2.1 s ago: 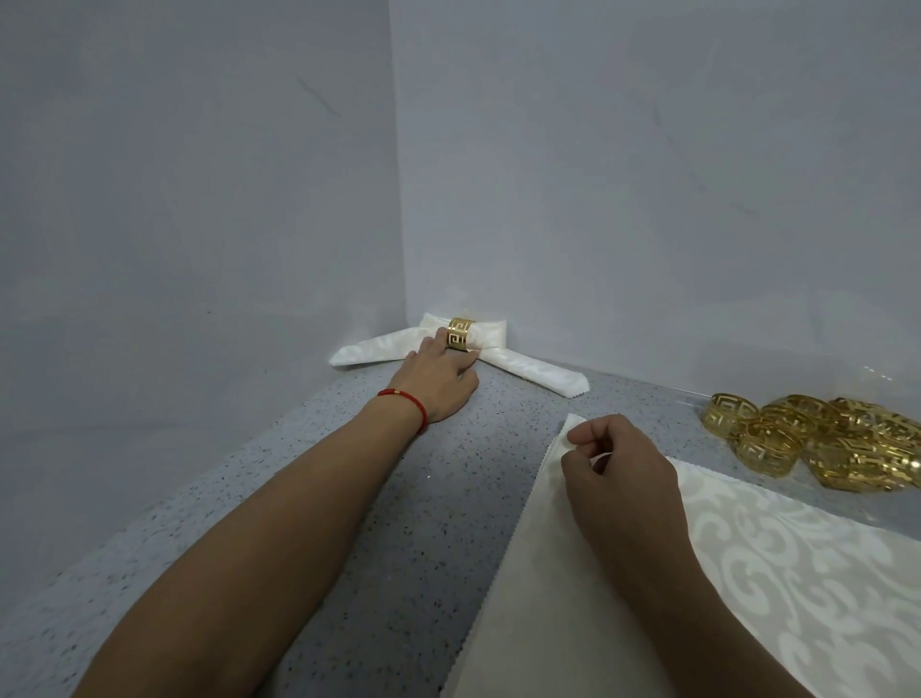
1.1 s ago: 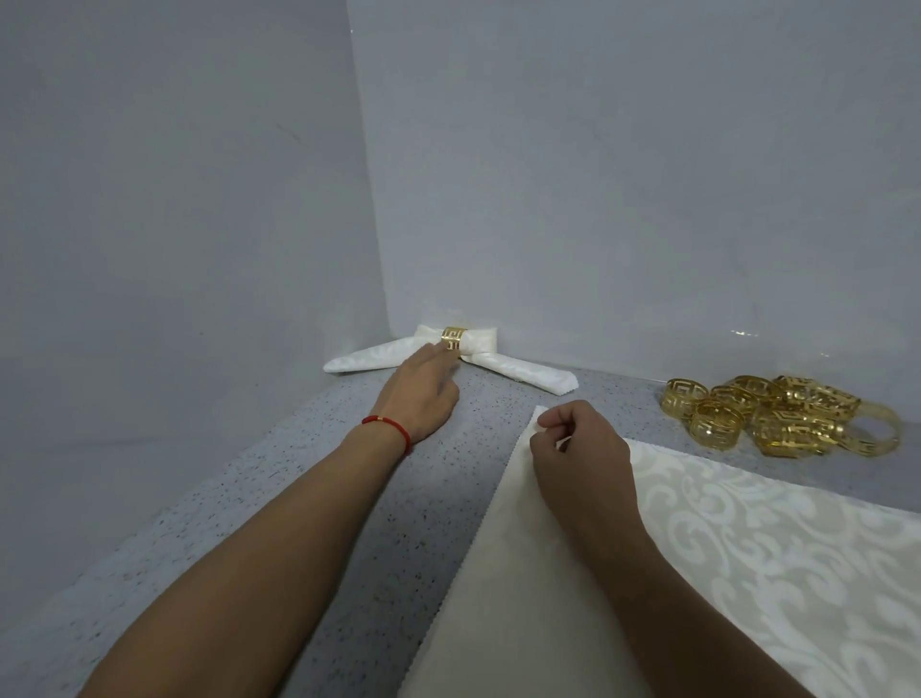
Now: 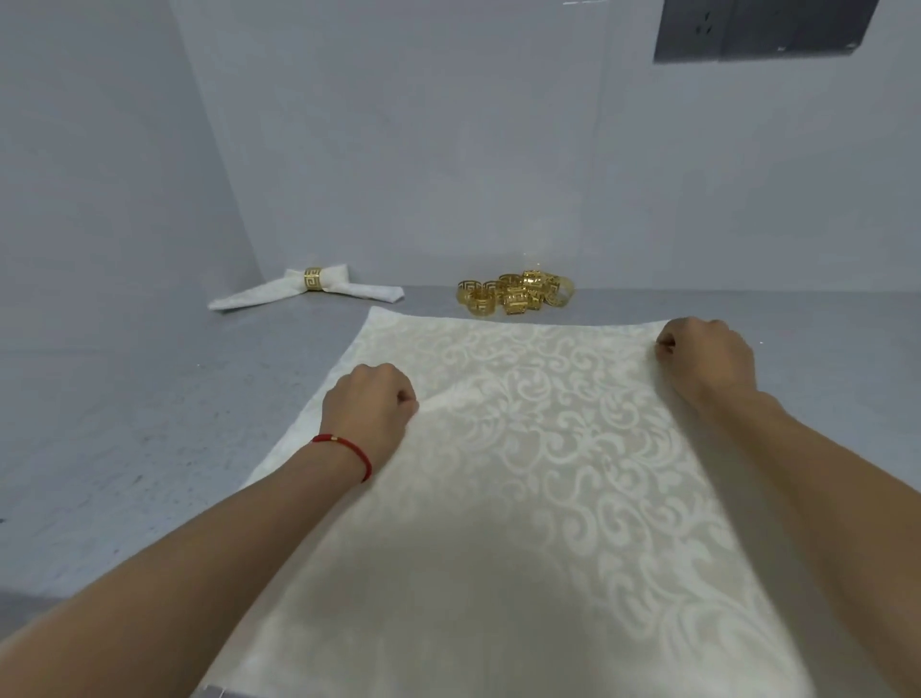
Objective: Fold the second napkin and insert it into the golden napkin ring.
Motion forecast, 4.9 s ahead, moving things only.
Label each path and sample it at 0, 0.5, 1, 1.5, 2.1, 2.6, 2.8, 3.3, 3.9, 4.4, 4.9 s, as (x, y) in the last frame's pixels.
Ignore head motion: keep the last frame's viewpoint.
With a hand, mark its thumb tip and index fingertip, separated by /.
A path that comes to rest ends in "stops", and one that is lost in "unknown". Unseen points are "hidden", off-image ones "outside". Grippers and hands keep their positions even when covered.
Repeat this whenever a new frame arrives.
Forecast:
cream patterned cloth napkin: (518, 468) (528, 457) (524, 453) (540, 450) (546, 457) (529, 499) (528, 468) (533, 457) (534, 456) (534, 467) (541, 470)
left hand: (402, 399)/(407, 409) (482, 390)/(490, 361) (643, 632)/(613, 629) outside/(525, 658) outside (455, 446)/(419, 486) (488, 354)/(468, 384) (501, 345)/(497, 351) (492, 334)/(489, 332) (541, 351)/(541, 330) (536, 305)/(535, 328)
right hand: (680, 353)/(671, 360) (778, 410)/(816, 403) (748, 431)/(743, 423) outside/(658, 630) outside (594, 507)/(572, 491) (578, 447)/(575, 395) (563, 374)/(576, 346) (576, 344)/(582, 327) (560, 323)/(560, 329) (563, 333)/(559, 334)

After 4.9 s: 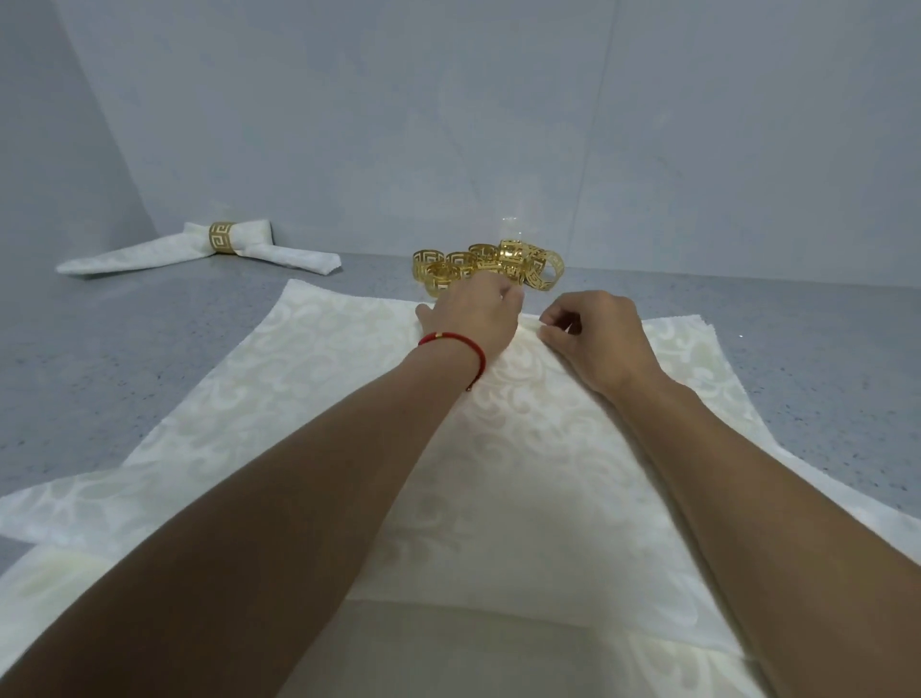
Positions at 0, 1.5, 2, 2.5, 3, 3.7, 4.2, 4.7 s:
cream patterned cloth napkin: (511, 475) (517, 484) (521, 480) (525, 483) (525, 487) (525, 490) (524, 498) (531, 490)
left hand: (513, 288)/(510, 321) (486, 324)/(517, 330) (502, 341)/(509, 338) (465, 357)/(508, 357) (478, 354)/(482, 372) (476, 369)/(492, 353) (456, 398)/(496, 403) (465, 397)/(471, 398)
right hand: (548, 329)/(543, 329) (565, 347)/(551, 341) (563, 348)/(561, 355) (586, 370)/(570, 363) (580, 370)/(575, 373) (588, 391)/(580, 389) (609, 427)/(596, 418) (622, 422)/(612, 417)

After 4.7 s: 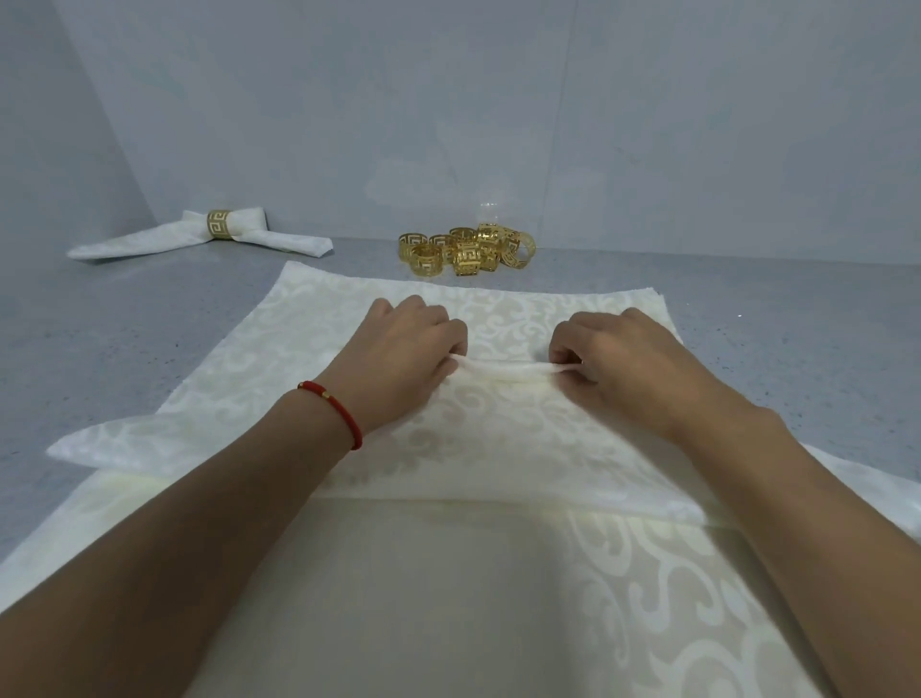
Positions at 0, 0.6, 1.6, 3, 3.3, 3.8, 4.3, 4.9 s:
cream patterned cloth napkin: (504, 429) (500, 422) (512, 403) (481, 427) (473, 427) (503, 442) (538, 435) (514, 393)
left hand: (447, 354)/(452, 354) (446, 365)/(443, 370) (432, 384)/(451, 379) (458, 429)/(442, 415) (441, 400)/(474, 402) (483, 445)/(490, 433) (499, 423)/(484, 422) (471, 387)/(437, 386)
right hand: (578, 371)/(569, 367) (572, 373)/(567, 368) (596, 386)/(585, 386) (475, 408)/(489, 366) (470, 416)/(497, 356) (474, 415)/(496, 359) (600, 422)/(638, 434) (554, 375)/(555, 382)

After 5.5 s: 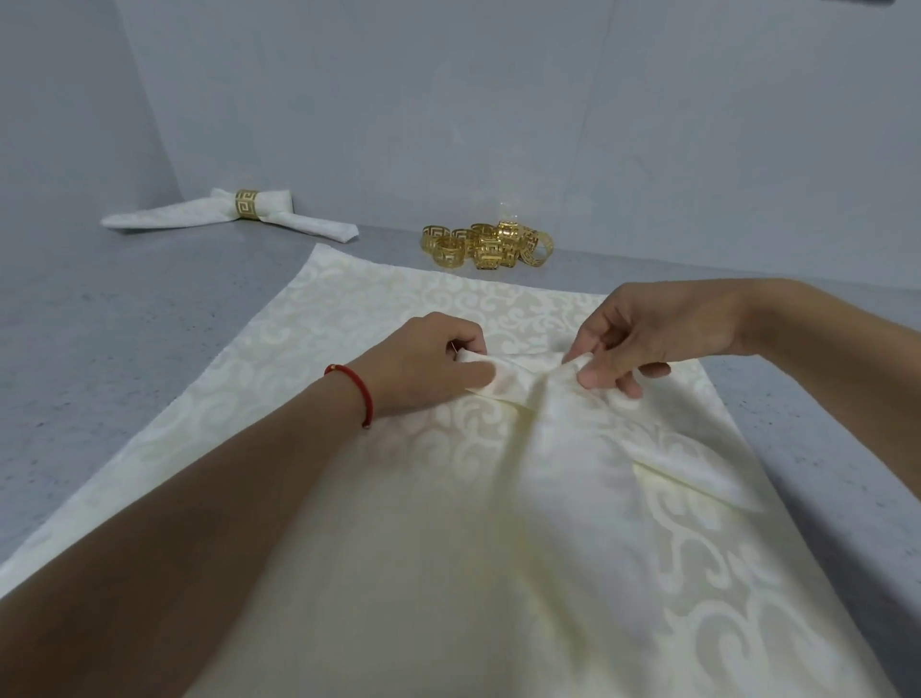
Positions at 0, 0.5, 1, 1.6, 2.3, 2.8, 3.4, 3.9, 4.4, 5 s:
cream patterned cloth napkin: (541, 389) (527, 387) (552, 386) (552, 380) (555, 371) (529, 380) (515, 383) (513, 359) (516, 354) (520, 352)
left hand: (488, 369)/(471, 376) (494, 358)/(480, 377) (502, 348)/(457, 373) (501, 342)/(455, 370) (501, 328)/(457, 364) (499, 338)/(438, 356) (512, 363)/(474, 379) (506, 348)/(484, 341) (510, 346)/(493, 357) (522, 368)/(505, 352)
right hand: (578, 384)/(577, 383) (542, 359)/(582, 368) (582, 383)/(603, 390) (590, 381)/(601, 383) (634, 345)/(590, 370) (541, 365)/(575, 368) (522, 378)/(546, 366) (523, 363)/(523, 364) (523, 362)/(514, 343) (524, 354)/(529, 343)

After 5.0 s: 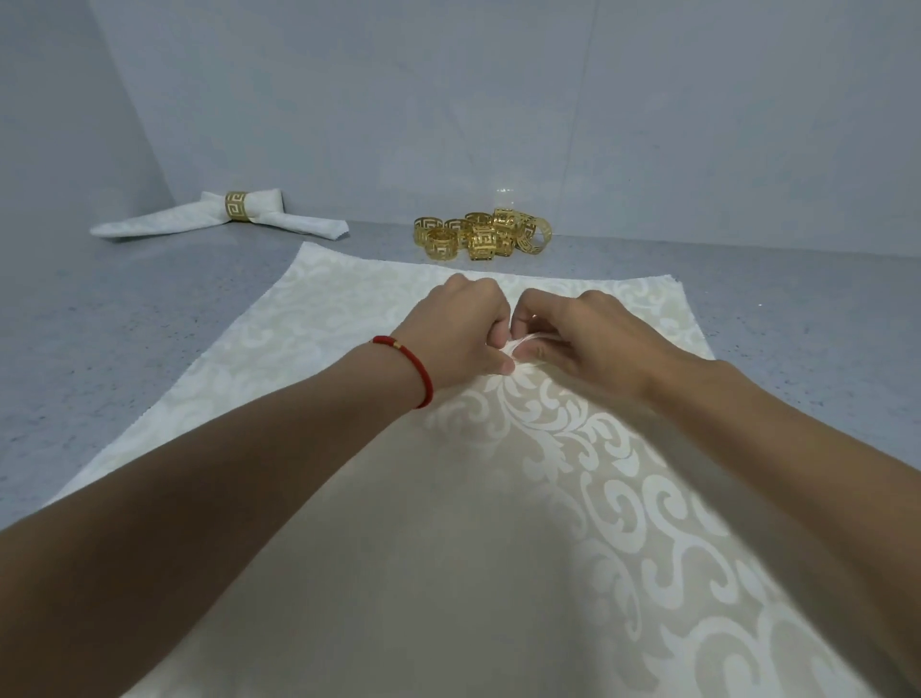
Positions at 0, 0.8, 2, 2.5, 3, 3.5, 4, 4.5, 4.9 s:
cream patterned cloth napkin: (511, 347) (392, 288) (397, 276) (408, 288) (434, 302) (439, 315) (440, 320) (425, 298) (452, 288)
golden napkin ring: hidden (511, 239) (505, 279) (489, 296) (471, 304) (473, 309) (469, 312) (439, 294) (437, 291)
left hand: (514, 363)/(495, 348) (338, 315)/(327, 317) (339, 309)/(327, 305) (351, 317)/(346, 312) (397, 323)/(395, 312) (404, 332)/(400, 331) (400, 326)/(393, 330) (418, 316)/(400, 313) (444, 284)/(443, 271)
right hand: (515, 348)/(520, 337) (507, 257)/(504, 251) (494, 305)/(505, 262) (483, 321)/(485, 286) (460, 322)/(469, 288) (471, 332)/(465, 286) (463, 343)/(460, 290) (448, 287)/(459, 257) (461, 282)/(453, 281)

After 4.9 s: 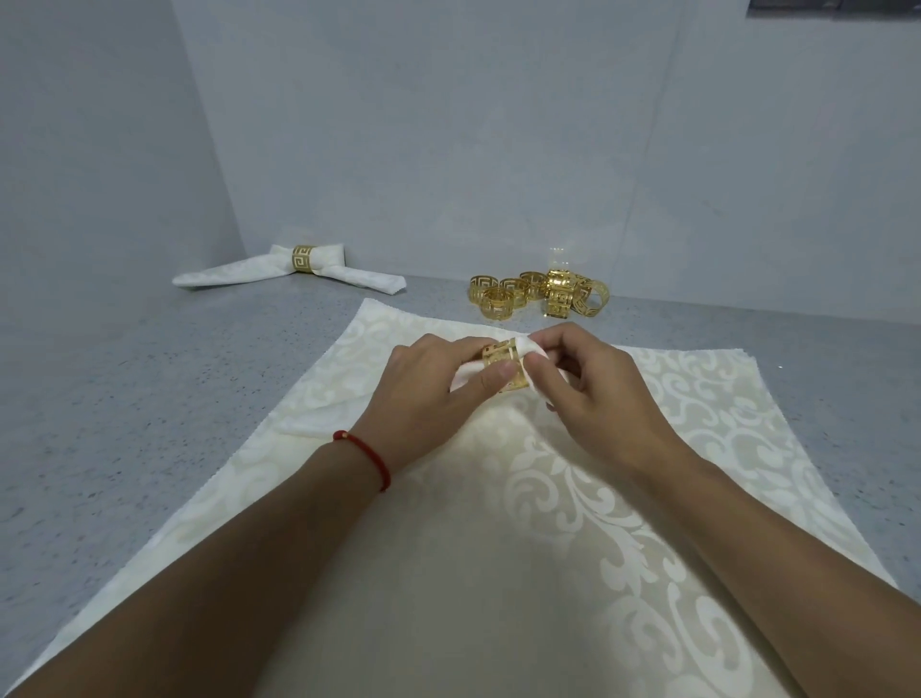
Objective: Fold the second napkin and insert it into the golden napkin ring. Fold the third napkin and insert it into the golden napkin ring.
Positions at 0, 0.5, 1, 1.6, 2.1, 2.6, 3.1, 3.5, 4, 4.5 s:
cream patterned cloth napkin: (521, 361) (511, 361) (509, 370) (499, 374) (335, 329) (273, 298) (299, 273) (287, 270) (280, 275) (280, 275)
golden napkin ring: (505, 364) (492, 361) (495, 369) (504, 364) (339, 321) (276, 294) (296, 270) (286, 269) stops
left hand: (516, 361)/(510, 342) (500, 362)/(485, 349) (506, 389)/(486, 344) (467, 382)/(464, 330) (301, 320)/(276, 314) (235, 279)/(245, 271) (269, 287)/(276, 260) (254, 288)/(257, 270) (329, 369)/(337, 362) (417, 409)/(400, 423)
right hand: (530, 355)/(522, 354) (534, 350)/(524, 353) (535, 338)/(521, 335) (527, 339)/(539, 337) (356, 287)/(381, 316) (305, 287)/(311, 298) (324, 261)/(337, 257) (345, 263)/(345, 254) (675, 372)/(671, 368) (743, 403)/(726, 407)

